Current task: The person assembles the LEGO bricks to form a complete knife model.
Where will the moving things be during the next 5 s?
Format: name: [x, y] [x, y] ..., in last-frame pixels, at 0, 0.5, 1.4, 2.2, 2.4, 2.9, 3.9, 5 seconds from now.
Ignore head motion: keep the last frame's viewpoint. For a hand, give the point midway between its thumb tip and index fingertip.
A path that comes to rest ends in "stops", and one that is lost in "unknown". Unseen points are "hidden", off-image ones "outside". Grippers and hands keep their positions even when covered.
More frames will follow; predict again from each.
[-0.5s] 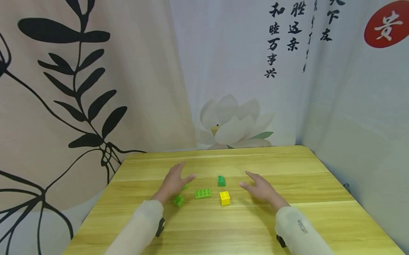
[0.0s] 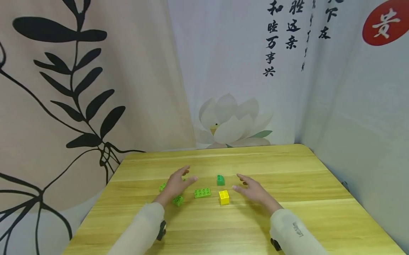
long lime green 2x4 brick: [202, 193] [202, 193] [202, 193] [202, 193] [202, 193] [202, 192] [202, 190] [215, 188]
left hand: [189, 171] [192, 178] [196, 185] [199, 185] [198, 186] [198, 188] [197, 188] [208, 185]
right hand: [231, 180] [225, 187] [220, 194] stops

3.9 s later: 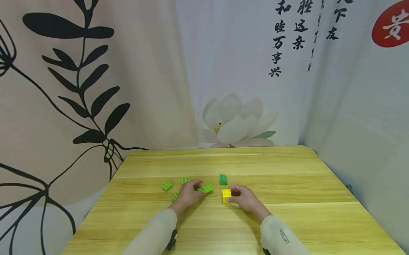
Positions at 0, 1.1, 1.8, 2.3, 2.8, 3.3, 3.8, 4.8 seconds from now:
long lime green 2x4 brick: [206, 189] [219, 188] [225, 191] stops
left hand: [200, 187] [212, 184] [219, 188] stops

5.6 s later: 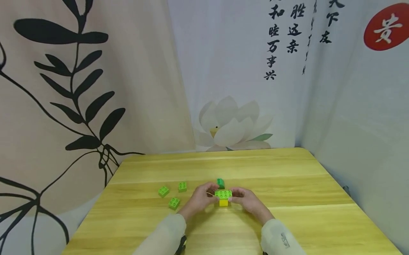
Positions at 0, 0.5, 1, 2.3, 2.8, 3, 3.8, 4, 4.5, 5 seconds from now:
left hand: [216, 193] [212, 191] [200, 181] [159, 176] [153, 181] [154, 184] [158, 190] [158, 190] [159, 191] [159, 184]

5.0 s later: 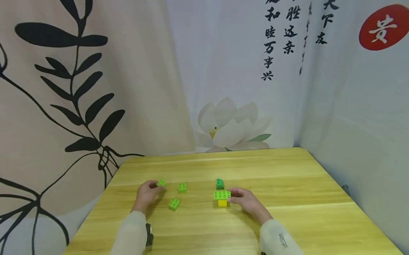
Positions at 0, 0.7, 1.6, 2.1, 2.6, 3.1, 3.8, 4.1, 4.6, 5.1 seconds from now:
small lime green 2x2 brick: [162, 185] [176, 170] [200, 173] [207, 178] [216, 185] [219, 189] [221, 191] stops
left hand: [158, 185] [172, 171] [196, 173] [204, 179] [212, 186] [216, 189] [217, 191] stops

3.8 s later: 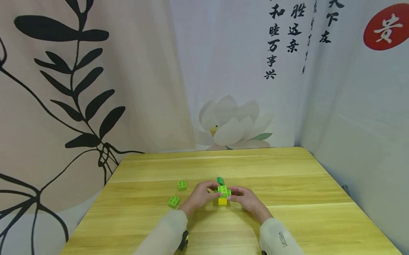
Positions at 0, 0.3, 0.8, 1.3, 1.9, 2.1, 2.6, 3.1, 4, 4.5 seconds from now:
left hand: [218, 190] [218, 190] [220, 190] [220, 191] [220, 191] [218, 190] [218, 190] [217, 190] [205, 181] [195, 178]

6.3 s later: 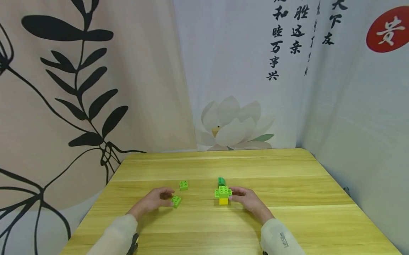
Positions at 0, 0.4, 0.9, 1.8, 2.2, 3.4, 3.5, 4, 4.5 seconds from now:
small lime green 2x2 brick: [176, 201] [176, 201] [175, 202] [181, 188] [187, 180] [214, 175] [215, 176] [221, 180] [224, 184]
left hand: [171, 198] [171, 199] [171, 201] [176, 188] [183, 182] [209, 176] [211, 177] [217, 181] [219, 185]

